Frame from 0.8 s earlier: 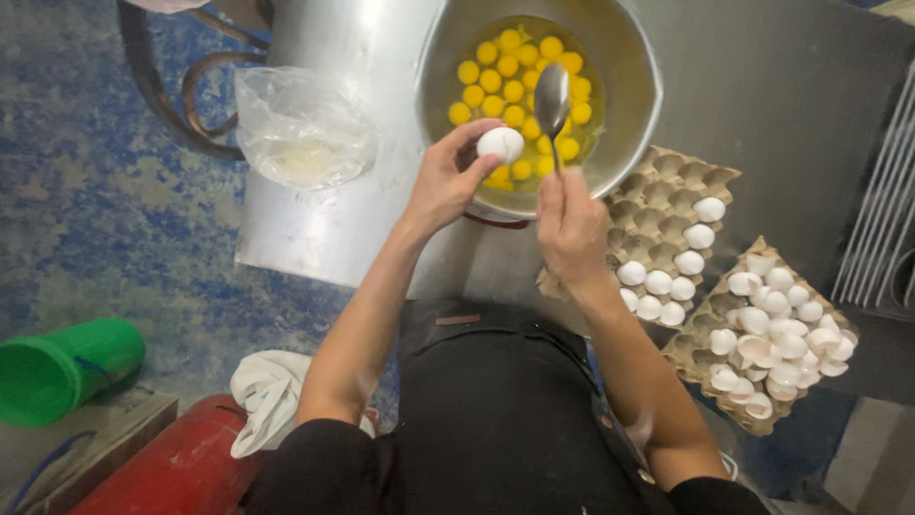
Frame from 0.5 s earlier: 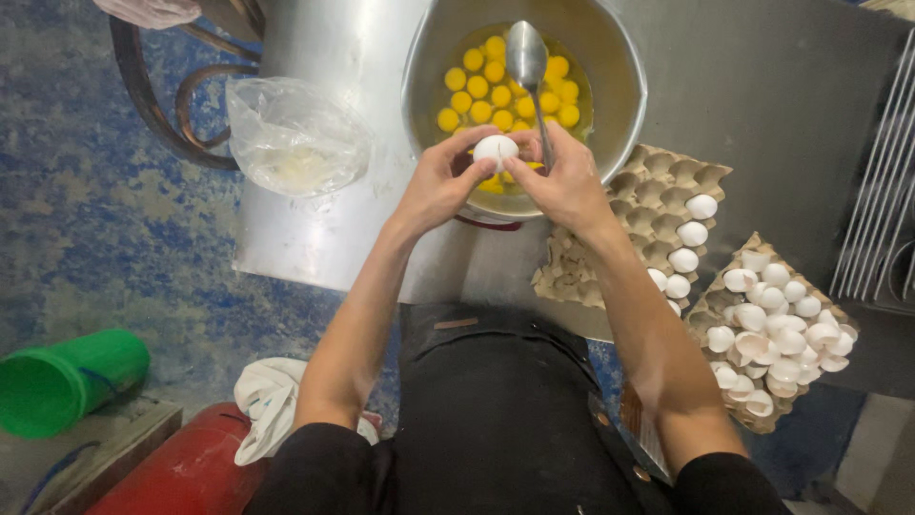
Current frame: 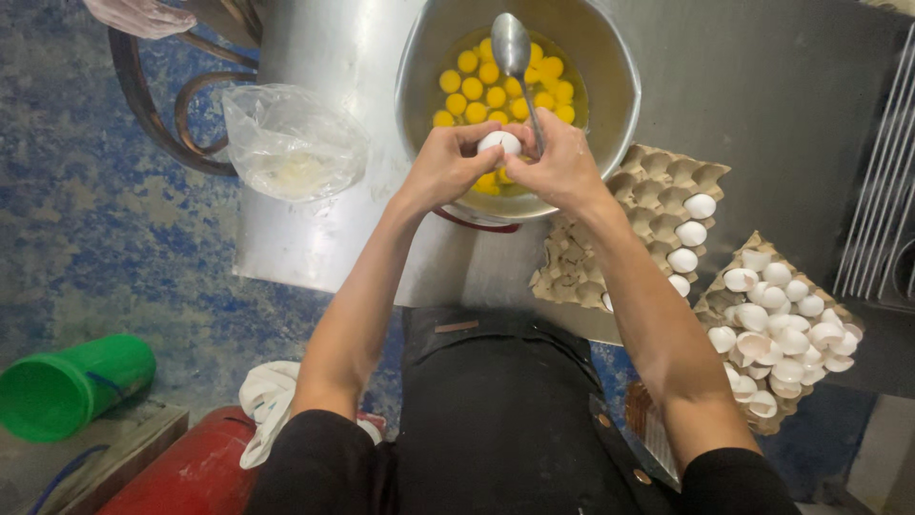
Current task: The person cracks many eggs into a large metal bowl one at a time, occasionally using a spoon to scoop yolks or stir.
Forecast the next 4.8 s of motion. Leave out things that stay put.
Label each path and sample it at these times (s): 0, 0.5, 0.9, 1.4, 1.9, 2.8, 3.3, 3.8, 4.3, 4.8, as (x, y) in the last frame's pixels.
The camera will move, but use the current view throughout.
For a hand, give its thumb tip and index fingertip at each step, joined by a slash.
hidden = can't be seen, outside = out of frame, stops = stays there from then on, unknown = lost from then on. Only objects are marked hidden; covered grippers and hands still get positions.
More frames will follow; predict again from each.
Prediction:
metal spoon: (519, 69) (543, 62) (550, 72) (725, 211) (851, 350) (533, 185) (515, 162) (537, 94) (530, 93) (530, 84)
white egg: (499, 145) (508, 134) (522, 123) (657, 249) (778, 351) hidden hidden hidden hidden hidden
white egg: (622, 270) (622, 270) (622, 270) (622, 270) (621, 276) (506, 161) (494, 164) (499, 162) (505, 160) (506, 158)
left hand: (500, 151)/(506, 138) (496, 147)/(500, 118) (528, 119)/(507, 108) (631, 241)/(620, 238) (622, 293)/(622, 268) (503, 169)/(505, 141) (493, 173)/(494, 144) (503, 167)/(501, 142) (510, 164)/(514, 152) (509, 154)/(516, 148)
right hand: (507, 156)/(520, 139) (525, 143)/(545, 135) (538, 144)/(561, 124) (647, 258)/(676, 258) (760, 341)/(791, 358) (545, 229)/(543, 227) (524, 215)/(526, 212) (509, 171)/(522, 151) (512, 167)/(528, 157) (510, 161)/(534, 156)

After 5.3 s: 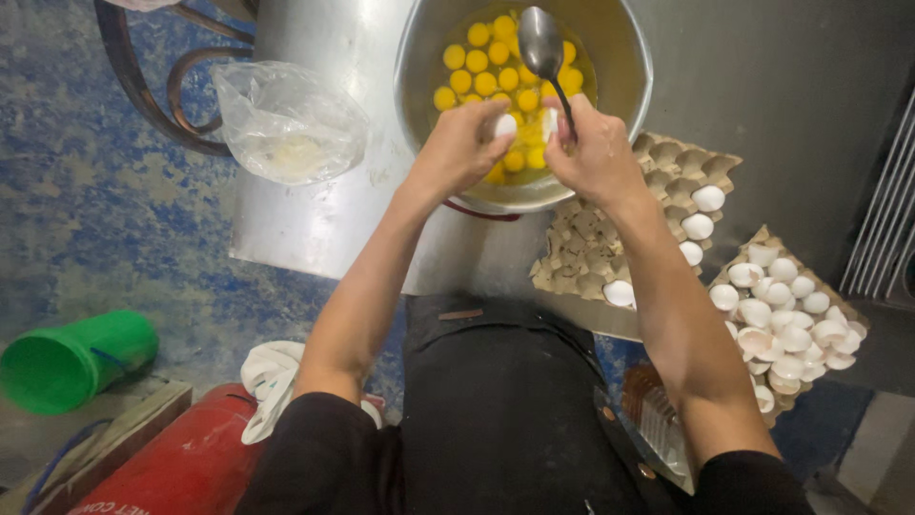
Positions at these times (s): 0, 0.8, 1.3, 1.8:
metal spoon: (550, 72) (742, 269) (727, 338) (795, 295)
white egg: (526, 126) (688, 298) (701, 352) hidden
left hand: (512, 137)/(504, 102) (671, 281)/(649, 280) (706, 209)/(697, 176) (709, 199)/(692, 176)
right hand: (552, 134)/(551, 100) (660, 293)/(692, 281) (678, 350)/(728, 348) (749, 316)/(729, 317)

